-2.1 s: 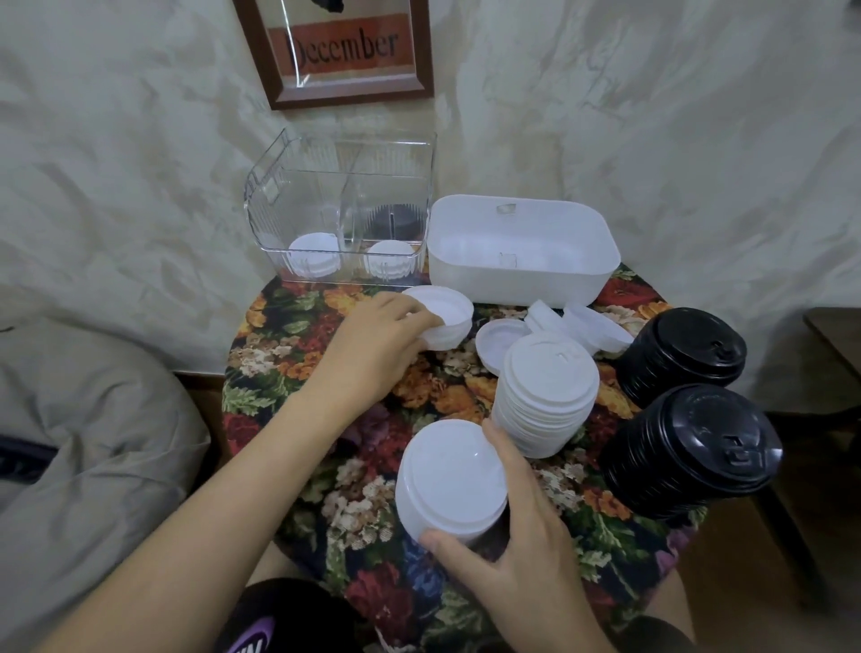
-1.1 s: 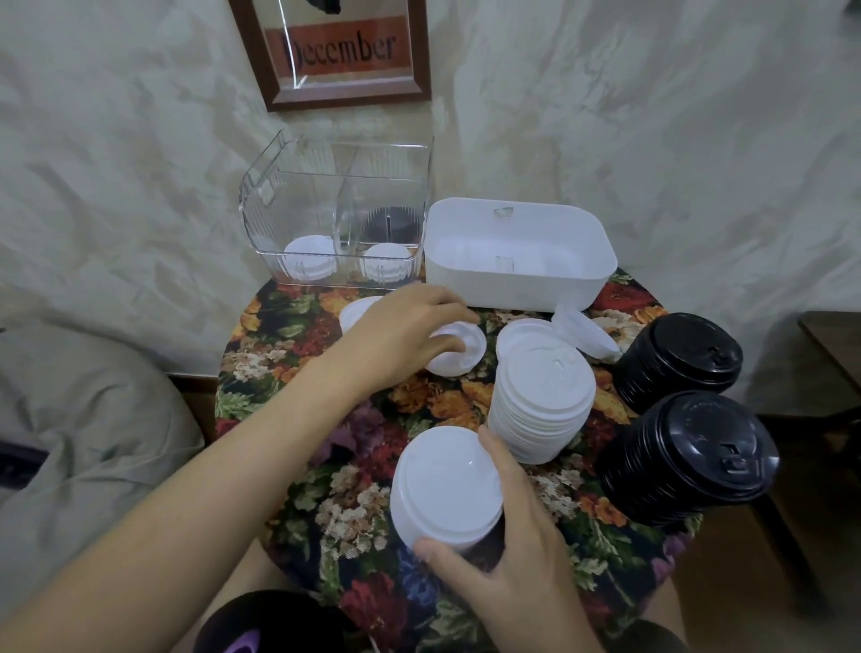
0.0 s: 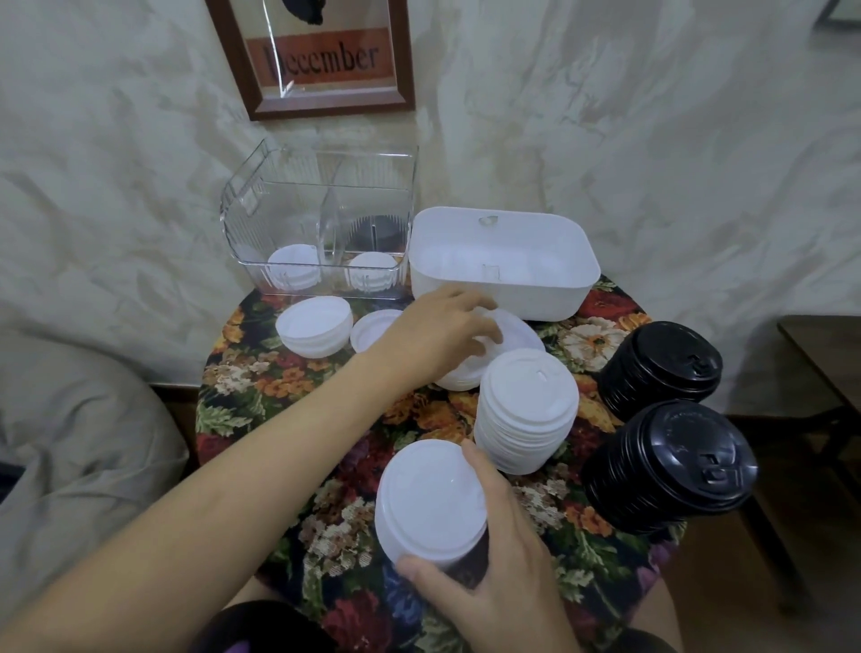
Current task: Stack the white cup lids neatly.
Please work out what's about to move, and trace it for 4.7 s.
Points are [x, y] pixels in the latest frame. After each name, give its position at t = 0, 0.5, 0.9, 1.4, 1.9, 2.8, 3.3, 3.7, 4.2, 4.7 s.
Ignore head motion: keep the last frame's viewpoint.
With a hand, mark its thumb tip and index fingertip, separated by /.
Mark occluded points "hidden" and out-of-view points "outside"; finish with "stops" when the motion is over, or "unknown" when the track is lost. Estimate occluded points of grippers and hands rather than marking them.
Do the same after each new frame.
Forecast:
white cup lid: [511, 335] [389, 368] [421, 453] [420, 472] [432, 494] [425, 494] hidden hidden hidden hidden
white cup lid: [313, 318] [313, 318] [313, 318] [313, 318] [313, 318] [313, 318] [320, 319] [322, 319] [348, 376] [364, 402]
white cup lid: hidden hidden hidden hidden hidden hidden hidden hidden [310, 337] [362, 366]
left hand: [471, 350]/[487, 335] [351, 355]/[361, 321] [389, 429]/[410, 393] [384, 422]/[426, 399] [417, 429]/[450, 427] [415, 448]/[439, 426] [338, 346]/[327, 321] [326, 342]/[326, 344] [354, 402]/[343, 402] [309, 372]/[320, 377]
right hand: [389, 578]/[455, 441] [396, 578]/[459, 443] [397, 574]/[474, 428] [397, 574]/[469, 428] [391, 595]/[467, 433] [389, 560]/[446, 427] [389, 563]/[442, 435] stops

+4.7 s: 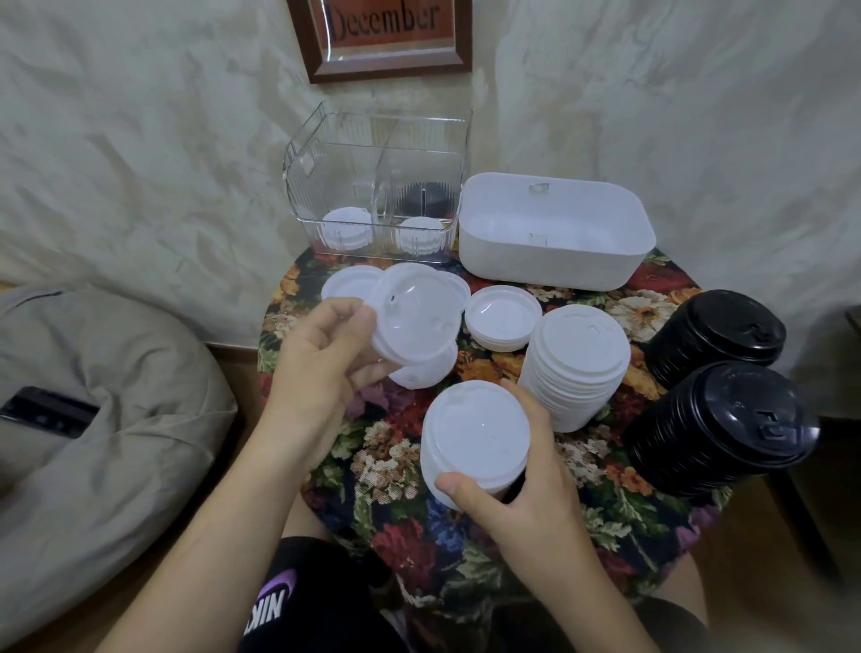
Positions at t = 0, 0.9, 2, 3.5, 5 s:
stack of white cup lids: [475, 444] [473, 460] [473, 454] [474, 468] [474, 446]
white cup lid: [425, 369] [425, 369] [425, 369] [460, 397] [478, 419]
white cup lid: [416, 314] [461, 400] [476, 427] hidden hidden
left hand: [370, 311]/[380, 317] [426, 399]/[433, 358] [441, 428]/[442, 401] [442, 364]/[464, 338] [456, 378]/[486, 375]
right hand: [440, 490]/[496, 381] [442, 483]/[504, 370] [443, 490]/[489, 380] [443, 481]/[497, 382] [442, 468]/[487, 373]

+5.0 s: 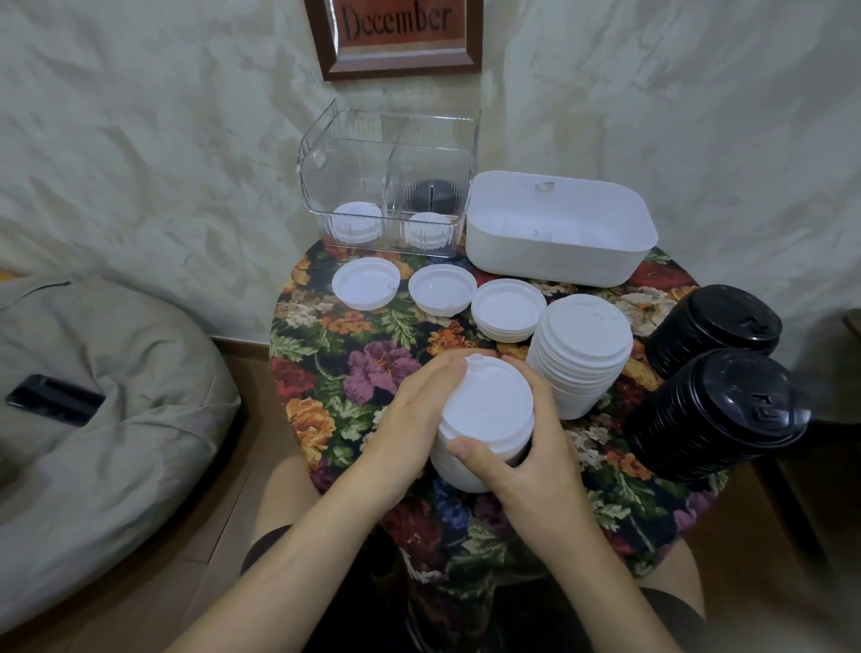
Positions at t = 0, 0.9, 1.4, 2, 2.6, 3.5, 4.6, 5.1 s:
stack of white cup lids: [482, 425] [489, 431] [489, 430] [486, 429] [487, 427] [484, 425] [483, 445] [487, 435]
white cup lid: [486, 400] [494, 416] [497, 417] [491, 417] [491, 412] hidden hidden hidden
white cup lid: [366, 283] [366, 283] [366, 283] [366, 283] [366, 283] [373, 283] [484, 391] [493, 410]
left hand: [464, 362]/[493, 360] [435, 370]/[484, 370] [430, 384]/[469, 367] [455, 396]/[469, 381] [452, 395]/[463, 389] [372, 300]/[366, 307] [457, 401]/[455, 352] [479, 421]/[463, 374]
right hand: [452, 443]/[495, 357] [464, 474]/[521, 378] [457, 490]/[554, 374] [466, 480]/[523, 387] [465, 473]/[528, 381] [460, 473]/[519, 373] [457, 463]/[525, 359] [469, 467]/[530, 362]

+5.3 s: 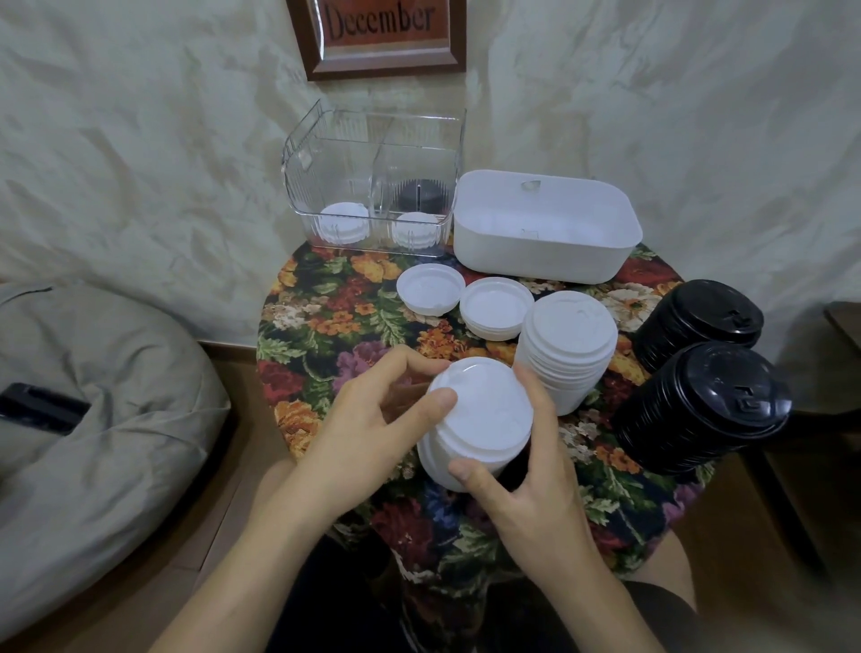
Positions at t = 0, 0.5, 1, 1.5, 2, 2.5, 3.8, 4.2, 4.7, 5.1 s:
stack of white cup lids: [474, 431] [469, 425] [471, 421] [469, 433] [472, 422] [471, 424] [470, 413] [483, 428] [486, 433] [480, 430]
white cup lid: [430, 288] [430, 288] [431, 288] [458, 348] [475, 400] [476, 405] [473, 394] [487, 409] [491, 415] [482, 411]
left hand: [449, 390]/[449, 375] [439, 380]/[446, 375] [423, 314]/[421, 308] [407, 319]/[420, 287] [468, 372]/[497, 343] [472, 364]/[497, 356] [450, 358]/[477, 355] [466, 367]/[491, 359] [464, 376]/[494, 365] [429, 370]/[488, 369]
right hand: [457, 458]/[515, 359] [434, 460]/[495, 366] [440, 464]/[502, 369] [437, 462]/[505, 366] [436, 463]/[553, 346] [459, 451]/[516, 356] [425, 445]/[501, 344] [444, 470]/[515, 360] [448, 473]/[507, 364] [430, 473]/[506, 367]

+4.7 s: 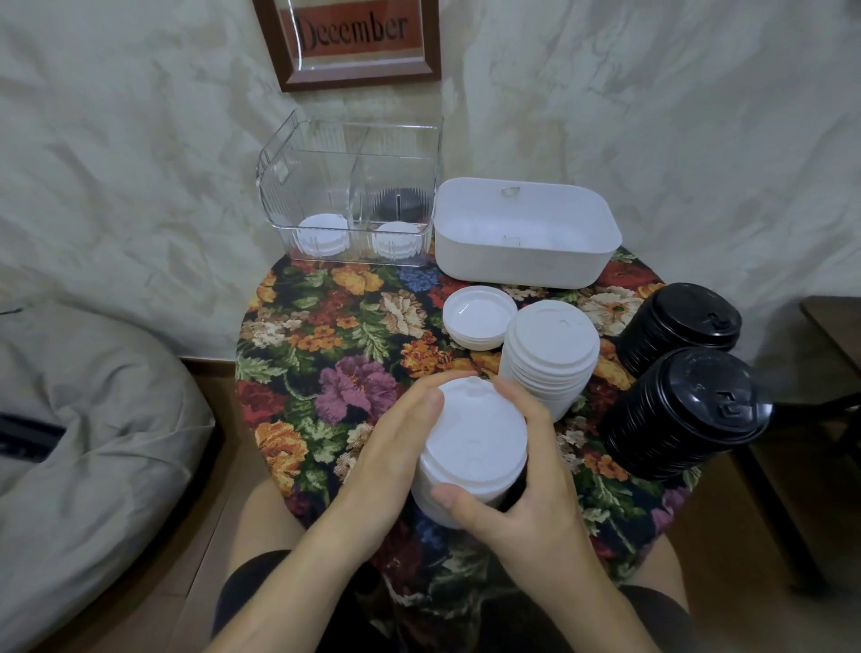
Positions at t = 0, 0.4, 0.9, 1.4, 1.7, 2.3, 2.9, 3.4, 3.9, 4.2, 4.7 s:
stack of white cup lids: [471, 451] [464, 448] [466, 454] [466, 452] [466, 451] [470, 451] [469, 454] [468, 469] [469, 457] [466, 454] [465, 450]
white cup lid: [479, 314] [479, 314] [479, 314] [479, 314] [479, 314] [469, 314] [447, 338] [462, 407] [472, 429] [471, 428] hidden
left hand: [446, 392]/[477, 379] [410, 388]/[471, 382] [399, 391]/[463, 388] [436, 399]/[468, 388] [415, 354]/[456, 367] [444, 341]/[442, 335] [396, 318]/[413, 286] [441, 413]/[449, 357] [454, 435]/[458, 384] [433, 405]/[446, 381] [445, 347]/[448, 322]
right hand: [432, 496]/[489, 379] [414, 496]/[488, 382] [442, 487]/[496, 376] [435, 487]/[481, 385] [437, 490]/[485, 385] [440, 490]/[489, 387] [442, 489]/[492, 385] [442, 487]/[501, 374] [472, 481]/[501, 373] [451, 468]/[484, 374] [443, 480]/[479, 377]

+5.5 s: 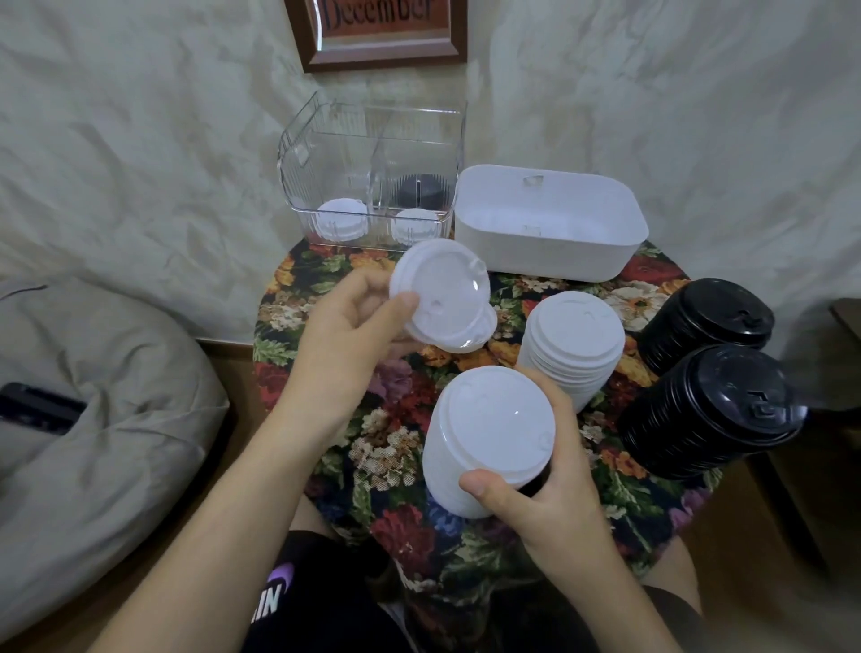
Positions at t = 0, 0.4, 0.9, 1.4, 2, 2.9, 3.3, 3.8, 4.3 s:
stack of white cup lids: [488, 442] [488, 444] [487, 460] [487, 442] stops
white cup lid: [440, 289] [446, 333] [480, 386] [491, 412] [494, 418] stops
left hand: [411, 297]/[413, 295] [419, 334]/[417, 292] [459, 376]/[463, 337] [476, 415]/[465, 367] [464, 403]/[486, 359] [484, 490]/[479, 371] [485, 499]/[483, 374] [488, 486]/[484, 374] [473, 465]/[482, 378]
right hand: [464, 477]/[508, 372] [463, 477]/[506, 371] [460, 476]/[511, 356] [479, 472]/[510, 353] [481, 464]/[511, 362] [479, 475]/[505, 351] [468, 469]/[490, 370] [475, 480]/[499, 370] [469, 476]/[499, 369]

